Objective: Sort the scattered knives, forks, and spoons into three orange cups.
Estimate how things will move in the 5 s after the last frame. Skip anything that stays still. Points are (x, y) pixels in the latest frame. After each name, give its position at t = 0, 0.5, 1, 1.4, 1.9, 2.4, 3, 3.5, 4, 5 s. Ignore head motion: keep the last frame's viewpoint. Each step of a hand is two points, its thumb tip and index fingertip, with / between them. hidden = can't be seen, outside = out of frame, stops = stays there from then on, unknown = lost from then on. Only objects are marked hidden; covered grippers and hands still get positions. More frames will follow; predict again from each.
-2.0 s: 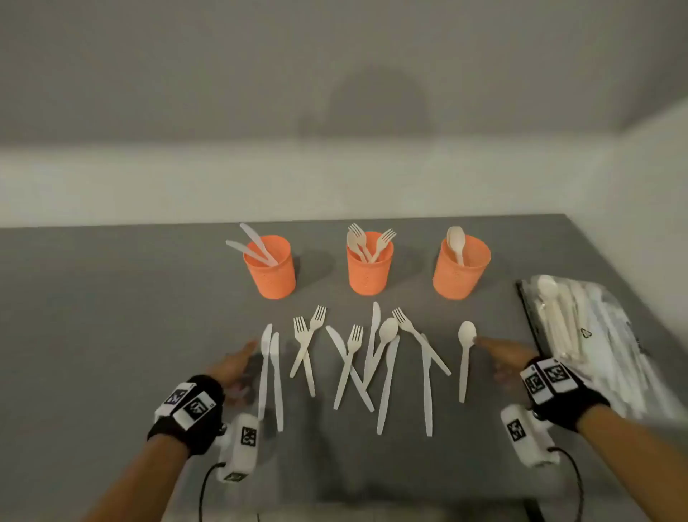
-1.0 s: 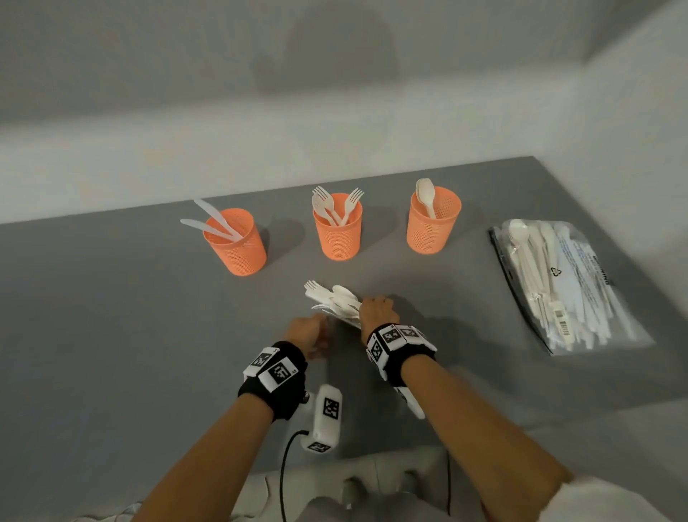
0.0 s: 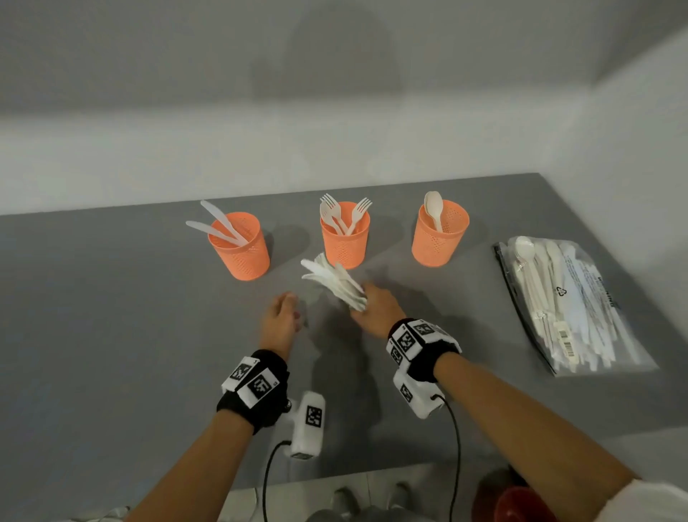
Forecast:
bunch of white plastic cutlery: (340, 285) (363, 253) (363, 253) (373, 261) (394, 267) (358, 260) (355, 243) (335, 241) (335, 242) (333, 248)
bunch of white plastic knives: hidden hidden hidden hidden hidden (325, 248) (277, 216) (283, 218) (276, 197) (263, 211)
left hand: (292, 296)/(305, 296) (323, 299)/(353, 306) (350, 289)/(368, 289) (354, 273)/(385, 295) (363, 279)/(362, 285) (321, 244)/(325, 250) (289, 212)/(298, 219) (299, 221)/(304, 228) (301, 199)/(299, 205) (270, 194)/(280, 205)
right hand: (352, 308)/(357, 296) (336, 261)/(342, 259) (333, 270)/(345, 255) (342, 273)/(344, 271) (366, 269)/(365, 272) (338, 268)/(326, 268) (333, 245)/(324, 241) (308, 248)/(296, 244) (314, 256)/(308, 248) (309, 245)/(311, 252)

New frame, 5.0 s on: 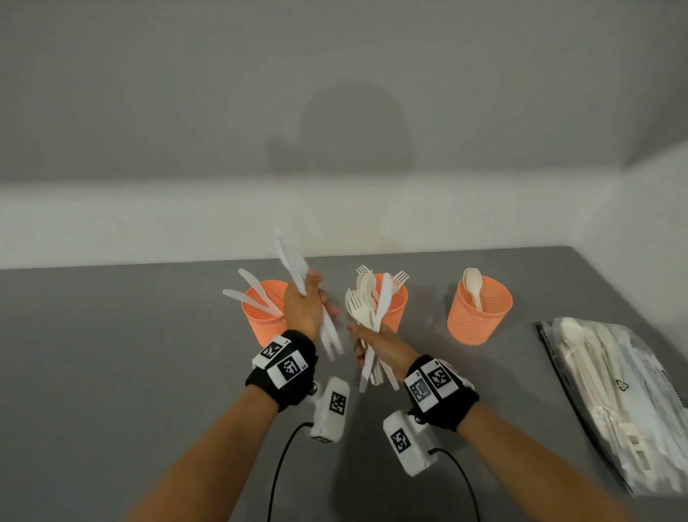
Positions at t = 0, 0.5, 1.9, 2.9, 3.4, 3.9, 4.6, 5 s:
bunch of white plastic cutlery: (373, 326) (369, 311) (368, 316) (383, 325) (383, 324) (372, 307) (369, 305) (350, 292)
bunch of white plastic knives: (306, 288) (353, 287) (270, 289) stops
bunch of white plastic forks: hidden hidden hidden (325, 288) (331, 294) (354, 306) (335, 296) (324, 286)
left hand: (313, 269)/(322, 280) (375, 305)/(364, 315) (279, 252)/(271, 245) (329, 284)/(339, 286) (339, 291)/(348, 298) (379, 313)/(380, 310) (368, 287)/(362, 298) (329, 270)/(341, 275)
right hand: (348, 323)/(350, 330) (350, 318)/(346, 310) (349, 316)/(352, 320) (376, 315)/(361, 316) (377, 314)/(363, 316) (371, 318)/(367, 316) (369, 318)/(364, 313) (374, 322)/(366, 321)

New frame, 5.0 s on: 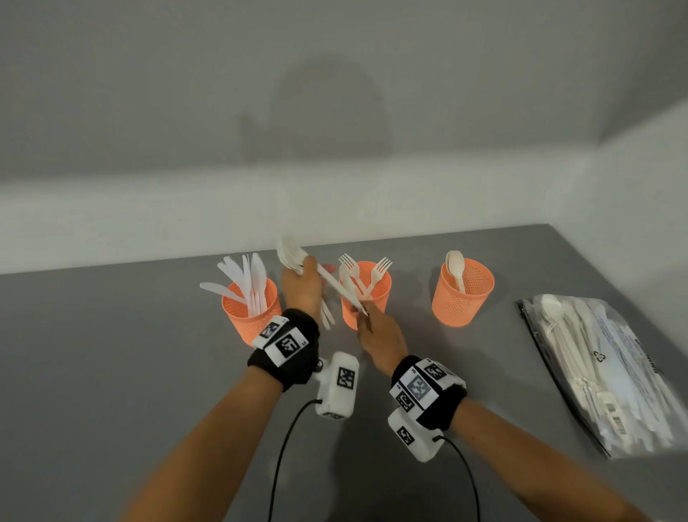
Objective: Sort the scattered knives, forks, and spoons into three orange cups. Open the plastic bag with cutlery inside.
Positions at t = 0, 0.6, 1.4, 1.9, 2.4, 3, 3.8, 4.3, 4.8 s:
bunch of white plastic cutlery: (333, 282) (460, 239) (459, 269) (459, 269) (459, 269) (459, 269) (459, 269) (459, 269) hidden
bunch of white plastic forks: (305, 278) (333, 252) (378, 274) stops
left hand: (310, 261)/(323, 265) (340, 235)/(350, 254) (368, 267)/(375, 254) (388, 258)/(385, 259) unknown
right hand: (359, 311)/(351, 311) (439, 246)/(451, 265) (459, 253)/(456, 240) (505, 258)/(496, 250) unknown

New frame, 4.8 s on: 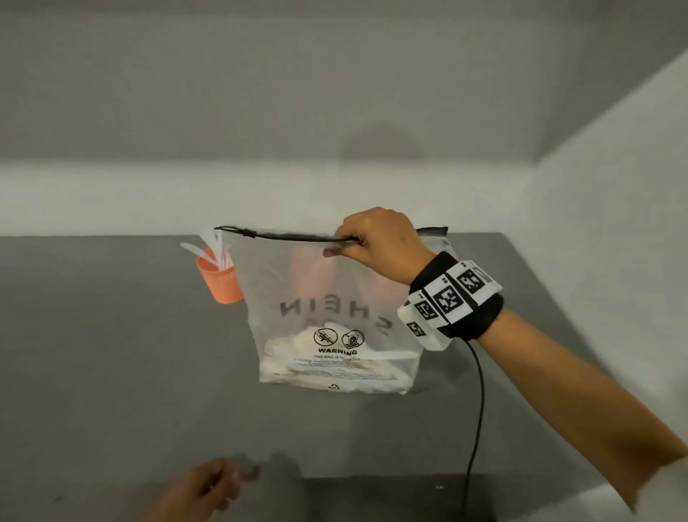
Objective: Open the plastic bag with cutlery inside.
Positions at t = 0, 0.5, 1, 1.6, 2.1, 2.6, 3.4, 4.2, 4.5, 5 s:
clear plastic zip bag of cutlery: hidden (300, 310) (294, 313) (311, 318) (311, 332) (308, 337) (303, 330) (306, 354) (312, 361) (313, 361)

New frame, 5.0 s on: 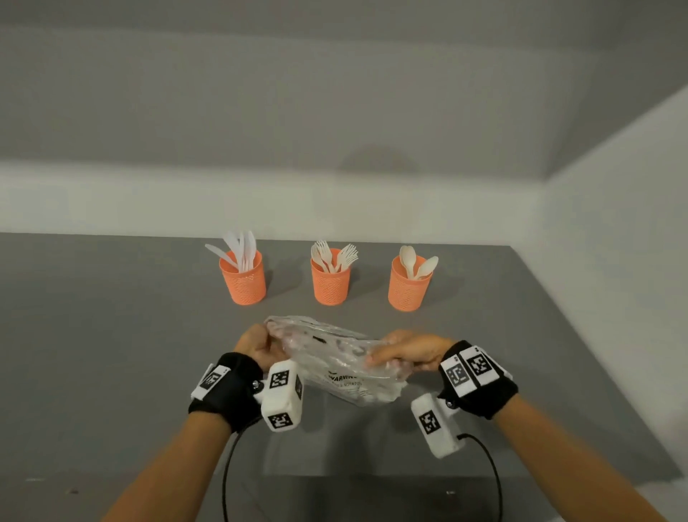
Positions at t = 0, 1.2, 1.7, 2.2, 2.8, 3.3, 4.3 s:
clear plastic zip bag of cutlery: (338, 361) (345, 351) (339, 360) (335, 356) (338, 355) (331, 347) (334, 345)
left hand: (288, 328)/(290, 326) (317, 331)/(300, 327) (282, 325)/(299, 335) (293, 363)/(285, 365) (287, 373)/(285, 376) (267, 351)/(272, 351) (279, 314)/(289, 324)
right hand: (360, 362)/(375, 363) (396, 328)/(395, 327) (373, 335)/(359, 350) (389, 343)/(383, 349) (385, 337)/(382, 343) (393, 348)/(379, 339) (386, 315)/(373, 328)

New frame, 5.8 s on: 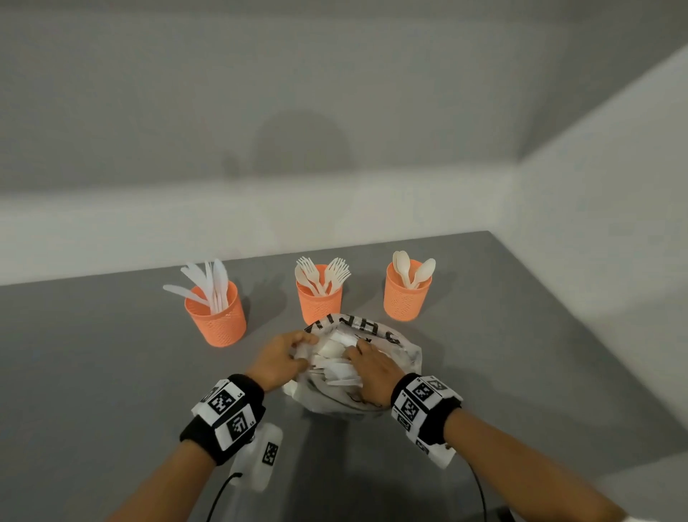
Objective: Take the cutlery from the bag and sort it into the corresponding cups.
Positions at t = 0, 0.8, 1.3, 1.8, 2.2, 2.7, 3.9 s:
clear plastic zip bag of cutlery: (353, 366) (352, 366) (383, 371) (388, 361) (292, 373) (203, 402) (203, 391)
handful of white plastic knives and forks: (335, 361) (339, 358) (383, 334) (413, 323) (346, 312) (293, 316) (344, 303)
left hand: (304, 363)/(316, 342) (303, 359)/(314, 342) (346, 361)/(355, 342) (340, 352)/(350, 338) (230, 369)/(239, 363) (227, 341)/(219, 329) (316, 293)/(319, 295)
right hand: (354, 390)/(346, 355) (353, 390)/(349, 366) (374, 373)/(371, 331) (387, 319)/(389, 298) (328, 291)/(329, 289) (280, 297)/(284, 301) (318, 309)/(320, 308)

